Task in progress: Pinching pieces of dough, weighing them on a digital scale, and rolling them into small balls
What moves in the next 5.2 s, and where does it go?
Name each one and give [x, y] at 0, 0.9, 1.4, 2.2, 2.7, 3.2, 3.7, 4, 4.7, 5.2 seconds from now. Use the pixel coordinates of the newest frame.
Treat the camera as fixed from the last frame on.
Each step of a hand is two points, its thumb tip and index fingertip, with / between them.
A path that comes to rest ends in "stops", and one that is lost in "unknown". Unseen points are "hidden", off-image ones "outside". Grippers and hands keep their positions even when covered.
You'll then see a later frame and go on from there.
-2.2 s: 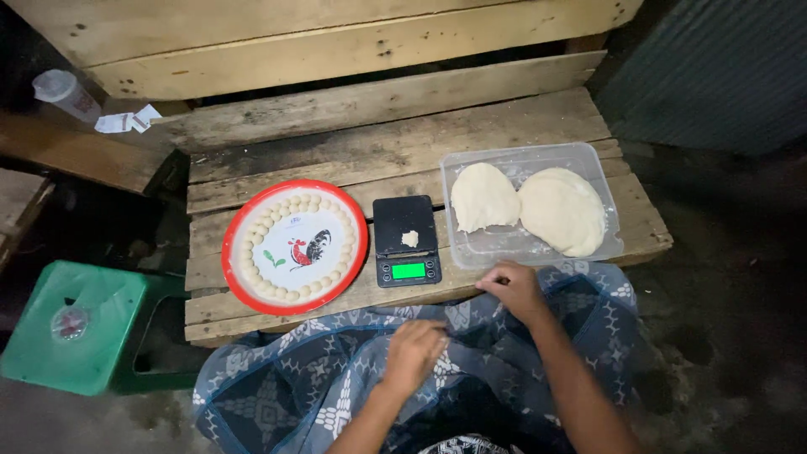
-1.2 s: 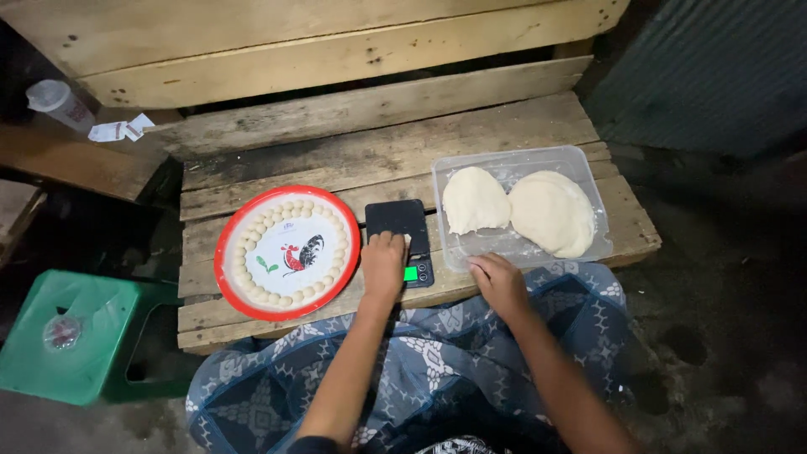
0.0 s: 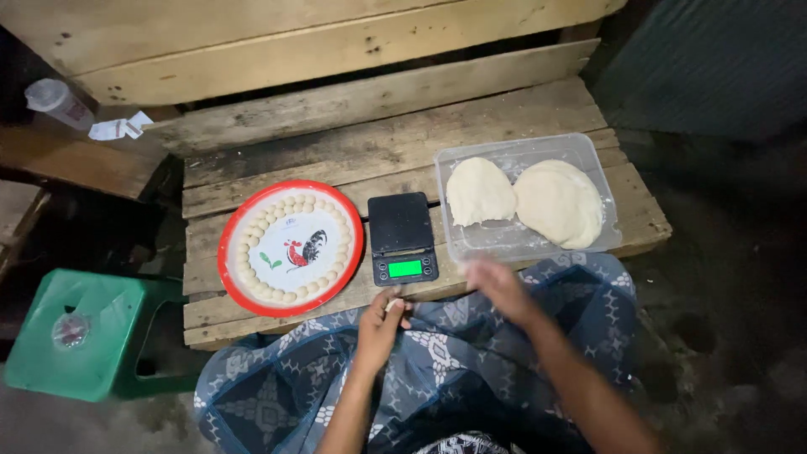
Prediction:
small dough piece: [395, 304] [392, 259] [403, 227] stops
left hand: [400, 301]/[402, 288] [409, 247]/[404, 253] [410, 234]/[401, 222] [398, 225]/[392, 217] [413, 328]/[408, 335] [409, 322]/[412, 323] [386, 252]/[385, 244] [396, 235]/[406, 223] [396, 231]/[396, 230] [407, 236]/[410, 230]
right hand: [470, 275]/[463, 278] [461, 279]/[460, 268] [458, 272]/[456, 267] [453, 276]/[456, 267] [450, 280]/[448, 282] [459, 272]/[452, 268] [450, 275]/[451, 266] [415, 246]/[417, 236] [424, 235]/[421, 232] [459, 222]/[471, 220]

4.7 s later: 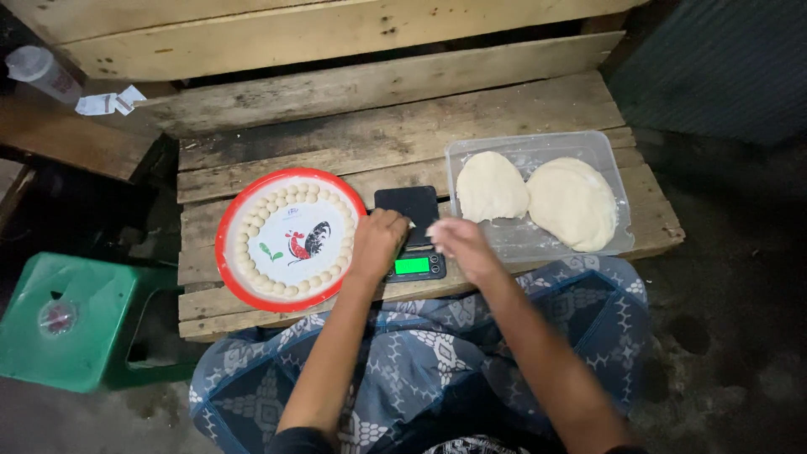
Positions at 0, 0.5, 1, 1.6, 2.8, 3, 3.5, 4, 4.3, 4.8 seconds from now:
left hand: [405, 227]/[406, 225] [417, 231]/[420, 226] [401, 250]/[398, 253] [403, 315]/[396, 320] [399, 305]/[399, 315] [396, 303]/[396, 316] [407, 240]/[397, 218] [414, 227]/[407, 222] [499, 336]/[514, 307] [453, 329]/[479, 292]
right hand: [436, 233]/[432, 229] [471, 219]/[484, 218] [497, 277]/[509, 279] [476, 272]/[476, 272] [471, 269]/[468, 266] [471, 269]/[467, 265] [471, 270]/[466, 266] [478, 267]/[476, 257] [515, 281]/[493, 263] [499, 337]/[481, 300]

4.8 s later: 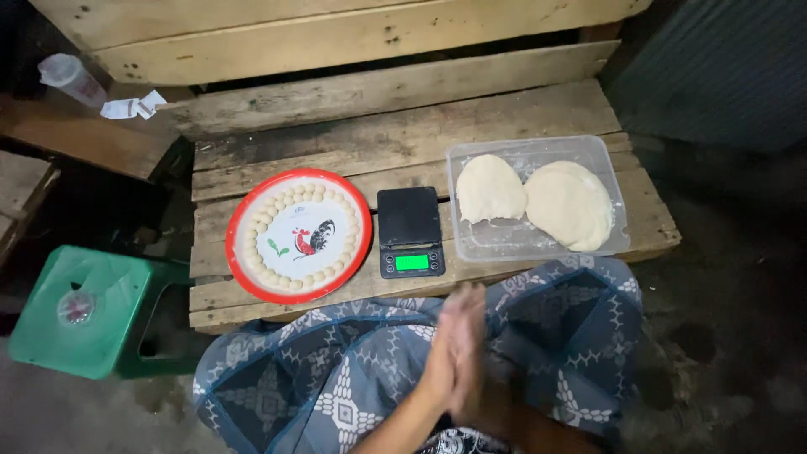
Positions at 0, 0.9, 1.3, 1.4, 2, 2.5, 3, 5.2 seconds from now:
left hand: [443, 315]/[470, 284] [420, 367]/[458, 317] [463, 327]/[456, 329] [450, 342]/[461, 314] [434, 342]/[464, 325] [376, 286]/[385, 285] [332, 202]/[325, 181] [463, 357]/[459, 354]
right hand: [487, 326]/[472, 292] [470, 360]/[462, 306] [473, 357]/[467, 296] [479, 341]/[472, 281] [461, 360]/[457, 289] [460, 325]/[462, 278] [435, 304]/[437, 271] unknown

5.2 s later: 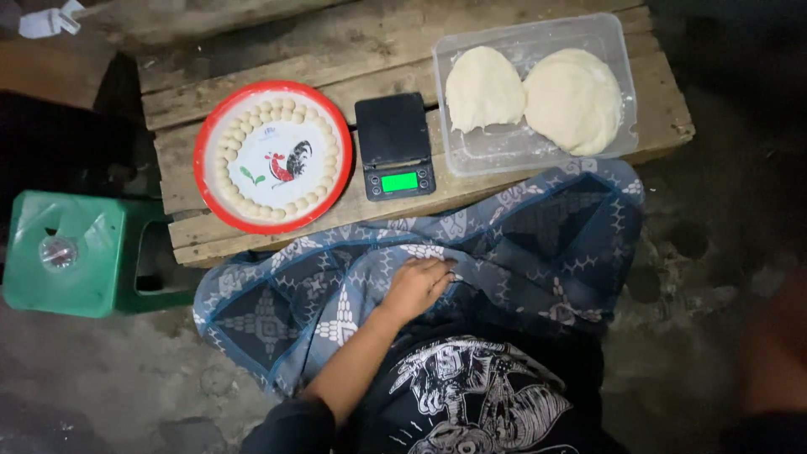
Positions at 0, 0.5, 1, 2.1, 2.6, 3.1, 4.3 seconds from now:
small dough piece: hidden hidden hidden hidden [486, 147] [447, 138] [395, 141]
left hand: [455, 275]/[451, 272] [459, 257]/[453, 261] [489, 210]/[480, 199] [489, 219]/[484, 193] [491, 220]/[488, 180] [459, 267]/[458, 222] [405, 244]/[410, 247]

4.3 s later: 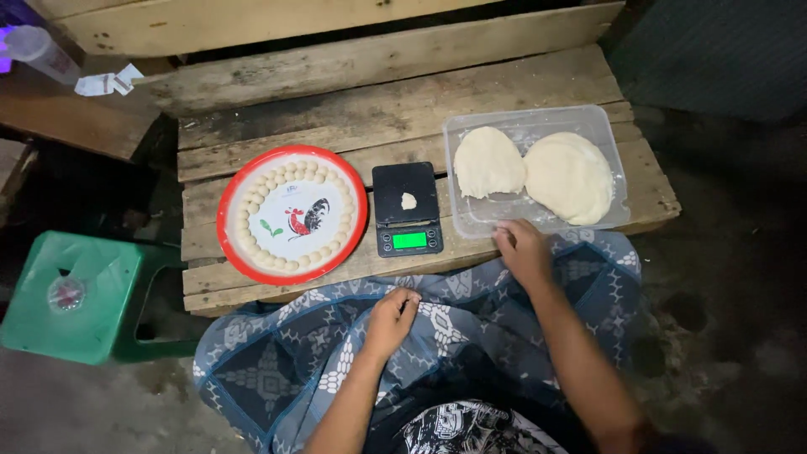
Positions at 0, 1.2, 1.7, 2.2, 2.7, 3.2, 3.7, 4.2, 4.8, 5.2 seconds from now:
small dough piece: [409, 201] [409, 201] [409, 201] [409, 201] [409, 201] [409, 201] [409, 201] [405, 194] [408, 192] [397, 186]
left hand: [415, 297]/[419, 301] [416, 295]/[420, 291] [416, 295]/[420, 290] [416, 297]/[421, 290] [419, 296]/[422, 287] [411, 276]/[412, 273] [415, 214]/[402, 189] [407, 194]/[400, 192] [413, 197]/[402, 190] [405, 196]/[391, 180]
right hand: [493, 232]/[497, 225] [489, 209]/[495, 197] [485, 201]/[488, 200] [427, 194]/[422, 196] [471, 214]/[470, 208] [475, 236]/[486, 242] [481, 236]/[483, 236] [498, 227]/[495, 230] [452, 250]/[451, 231] [433, 254]/[430, 233]

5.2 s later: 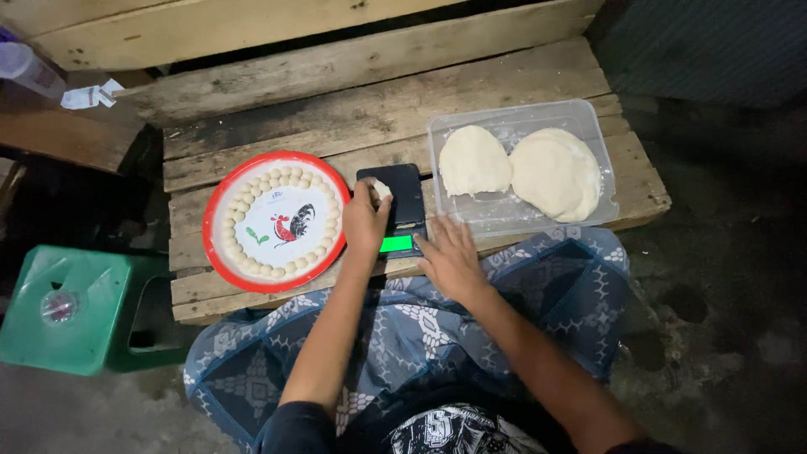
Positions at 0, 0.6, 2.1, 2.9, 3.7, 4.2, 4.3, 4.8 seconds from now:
small dough piece: [381, 190] [428, 259] [387, 203] stops
left hand: [389, 200]/[374, 184] [434, 264]/[433, 251] [403, 208]/[384, 206] [387, 253]/[380, 255] [388, 296]/[387, 306] [386, 291]/[380, 317] [392, 292]/[375, 319] [385, 300]/[386, 317]
right hand: [418, 258]/[415, 237] [433, 243]/[426, 252] [420, 276]/[439, 236] [424, 267]/[439, 266] [431, 259]/[434, 260] [436, 254]/[434, 252] [436, 254]/[434, 249] [384, 213]/[392, 198]

